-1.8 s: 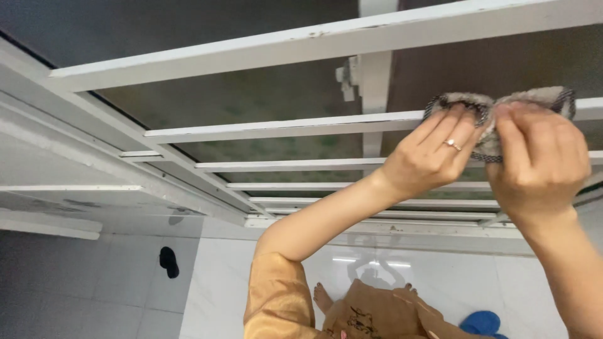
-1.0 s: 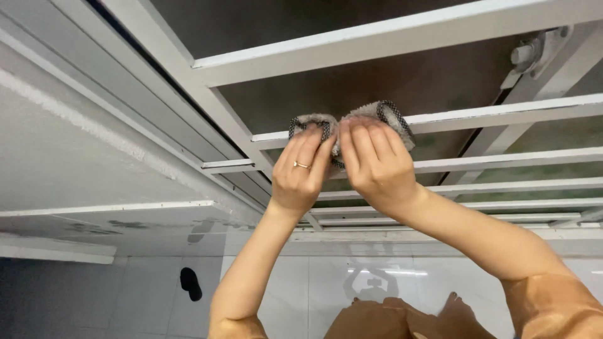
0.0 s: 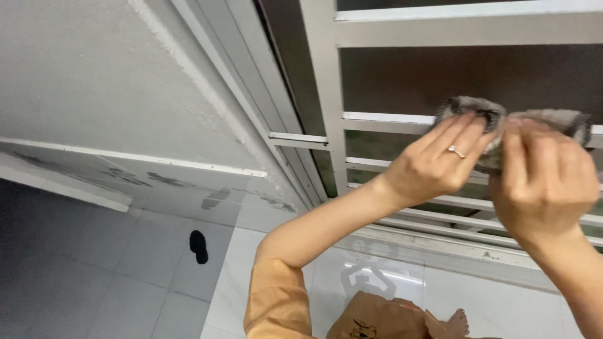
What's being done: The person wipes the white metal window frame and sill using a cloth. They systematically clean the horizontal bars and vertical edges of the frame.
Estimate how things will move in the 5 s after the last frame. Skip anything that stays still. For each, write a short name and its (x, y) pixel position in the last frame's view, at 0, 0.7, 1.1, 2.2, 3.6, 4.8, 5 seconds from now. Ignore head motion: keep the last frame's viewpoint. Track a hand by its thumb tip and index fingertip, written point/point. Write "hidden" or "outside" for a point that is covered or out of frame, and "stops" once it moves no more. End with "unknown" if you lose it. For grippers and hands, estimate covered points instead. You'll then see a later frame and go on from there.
gray cleaning cloth: (504, 123) (368, 123) (413, 113) outside (333, 128) (356, 90) (360, 135)
left hand: (489, 140)/(491, 129) (360, 123)/(372, 108) (384, 127)/(392, 110) outside (320, 138)/(311, 124) (330, 63)/(320, 29) (344, 117)/(325, 93)
right hand: (518, 145)/(512, 123) (384, 115)/(383, 109) (421, 130)/(416, 117) outside (369, 121)/(354, 104) (378, 127)/(368, 112) (387, 172)/(376, 157)

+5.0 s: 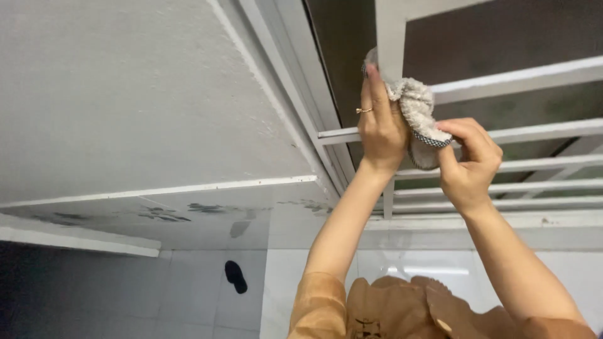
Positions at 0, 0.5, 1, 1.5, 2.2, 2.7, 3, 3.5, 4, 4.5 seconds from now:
gray cleaning cloth: (416, 109) (431, 157) (402, 143) (394, 151) (384, 164) (381, 162) (385, 159) (382, 190) (396, 183) (407, 181)
left hand: (394, 96)/(375, 75) (394, 188)/(377, 173) (393, 155)/(381, 133) (377, 131)/(384, 115) (376, 110)/(381, 109) (374, 109)/(388, 111) (373, 113)/(388, 113) (376, 148)/(374, 142) (386, 133)/(382, 118) (383, 163)/(366, 146)
right hand: (449, 141)/(437, 128) (453, 164)/(456, 150) (403, 157)/(417, 154) (409, 163)/(422, 174) (388, 158)/(392, 173) (387, 156)/(398, 175) (391, 166)/(398, 182) (392, 198)/(398, 213) (405, 191)/(407, 198) (417, 182)/(425, 175)

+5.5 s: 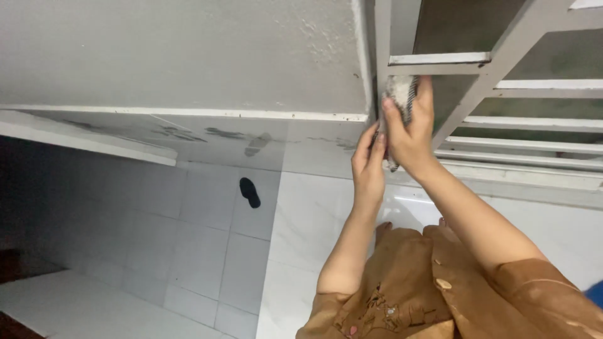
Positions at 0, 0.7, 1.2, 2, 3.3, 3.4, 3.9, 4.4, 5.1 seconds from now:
gray cleaning cloth: (399, 99) (390, 120) (394, 109) (395, 97) (401, 107) (398, 95) (396, 106) (398, 119) (393, 117)
left hand: (380, 135)/(380, 122) (379, 152)/(377, 139) (424, 153)/(396, 135) (441, 142)/(405, 119) (434, 159)/(410, 128) (434, 155)/(407, 117) (420, 146)/(396, 125) (421, 153)/(400, 137) (414, 173)/(394, 144)
right hand: (391, 102)/(392, 97) (377, 138)/(375, 131) (391, 120)/(392, 131) (397, 109)/(399, 126) (401, 123)/(401, 138) (394, 112)/(397, 125) (390, 119)/(390, 126) (399, 137)/(388, 140) (388, 136)/(388, 147)

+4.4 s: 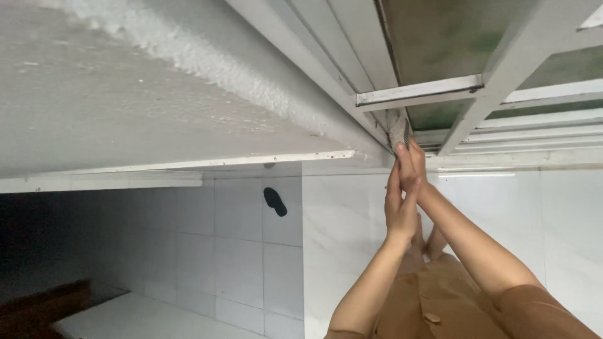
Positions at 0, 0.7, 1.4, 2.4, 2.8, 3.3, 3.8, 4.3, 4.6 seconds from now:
gray cleaning cloth: (398, 129) (389, 131) (395, 137) (390, 145) (385, 144) (382, 143) (392, 134) (401, 143) (398, 148)
left hand: (421, 178)/(398, 157) (417, 201)/(389, 169) (385, 193)/(385, 169) (422, 189)/(422, 168) (423, 207)/(431, 213) (420, 207)/(426, 213) (407, 175)/(408, 156) (419, 200)/(423, 201) (420, 207)/(425, 210)
right hand: (402, 149)/(391, 152) (386, 154)/(389, 164) (380, 142)/(389, 145) (385, 152)/(397, 147) (381, 149)/(387, 146) (381, 148)/(387, 144) (395, 141)/(392, 137) (403, 142)/(403, 138) (402, 144)/(404, 141)

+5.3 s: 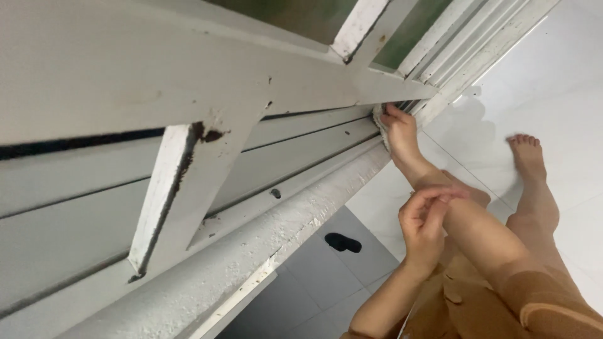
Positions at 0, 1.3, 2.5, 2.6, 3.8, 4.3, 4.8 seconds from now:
gray cleaning cloth: (382, 121) (405, 121) (435, 68) (432, 67) (410, 72) (414, 76) (414, 97)
left hand: (447, 192)/(457, 191) (382, 100)/(393, 100) (425, 73)/(423, 75) (415, 76)/(414, 82) (398, 68)/(405, 64) (408, 80)/(410, 84) (387, 91)/(380, 89)
right hand: (382, 113)/(385, 100) (419, 116)/(412, 110) (498, 48)/(475, 58) (493, 36)/(463, 47) (440, 27)/(438, 26) (428, 42)/(440, 32) (421, 47)/(418, 49)

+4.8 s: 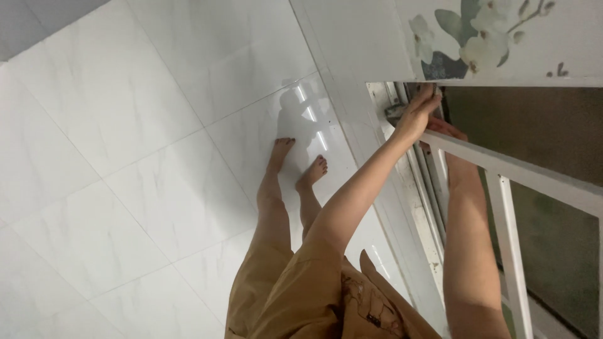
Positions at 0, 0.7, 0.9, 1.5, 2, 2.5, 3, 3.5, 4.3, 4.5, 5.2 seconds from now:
gray cleaning cloth: (407, 110) (410, 107) (422, 95) (414, 101) (430, 102) (430, 153) (436, 101) (435, 105) (433, 103) (432, 102) (435, 157)
left hand: (439, 94)/(432, 80) (441, 95)/(431, 70) (439, 102)/(437, 92) (399, 143)/(408, 134) (422, 142)/(424, 136) (437, 169)/(438, 157) (439, 145)/(442, 152) (434, 154)/(441, 154) (445, 149)/(446, 131) (445, 144)/(445, 134) (435, 178)/(444, 165)
right hand: (435, 127)/(430, 121) (445, 132)/(433, 126) (441, 121)/(435, 118) (429, 93)/(421, 81) (435, 120)/(435, 118) (452, 152)/(449, 167) (443, 125)/(445, 101) (446, 106)/(434, 112) (444, 137)/(451, 115) (439, 132)/(452, 113) (454, 199)/(450, 181)

